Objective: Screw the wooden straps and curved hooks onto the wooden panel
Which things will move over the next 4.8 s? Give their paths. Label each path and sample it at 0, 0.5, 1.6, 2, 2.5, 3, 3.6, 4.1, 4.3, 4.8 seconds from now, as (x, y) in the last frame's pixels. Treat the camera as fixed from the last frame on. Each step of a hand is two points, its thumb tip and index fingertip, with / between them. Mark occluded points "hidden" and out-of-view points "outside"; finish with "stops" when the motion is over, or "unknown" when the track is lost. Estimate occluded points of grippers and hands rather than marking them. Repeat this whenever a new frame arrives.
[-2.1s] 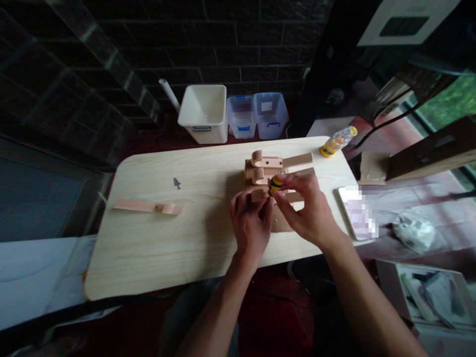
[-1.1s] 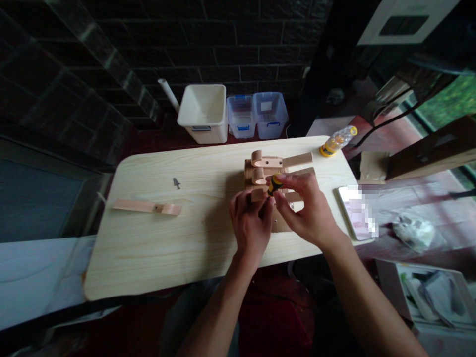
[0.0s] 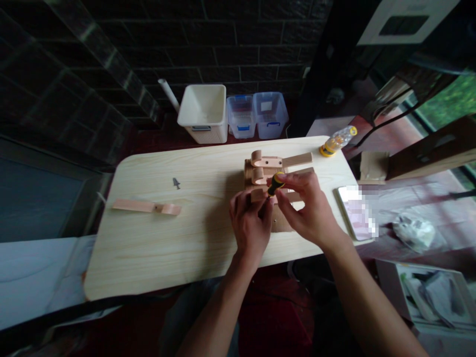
right hand: (278, 198)/(277, 180) (276, 199)/(274, 180) (278, 198)/(277, 178) (276, 199)/(274, 181) (276, 197)/(274, 181) (277, 199)/(274, 181) (277, 198)/(273, 179) (276, 197)/(272, 181) (274, 197)/(272, 183) (274, 197)/(267, 183)

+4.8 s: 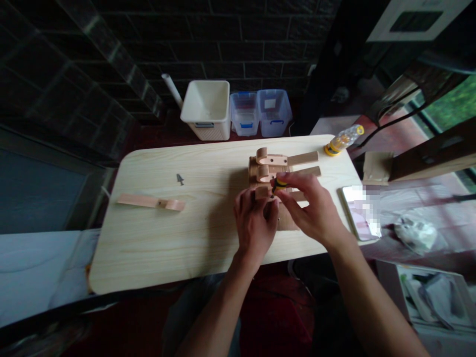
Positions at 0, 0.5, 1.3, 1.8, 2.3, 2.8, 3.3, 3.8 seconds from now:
stubby yellow and black screwdriver: (280, 182) (279, 184) (285, 184) (286, 189) (292, 189) (288, 186) (293, 190) (289, 184)
right hand: (281, 195)/(275, 180) (279, 196)/(275, 180) (285, 197)/(283, 176) (290, 203)/(286, 182) (294, 205)/(290, 180) (291, 204)/(284, 179) (297, 204)/(293, 182) (292, 201)/(287, 176)

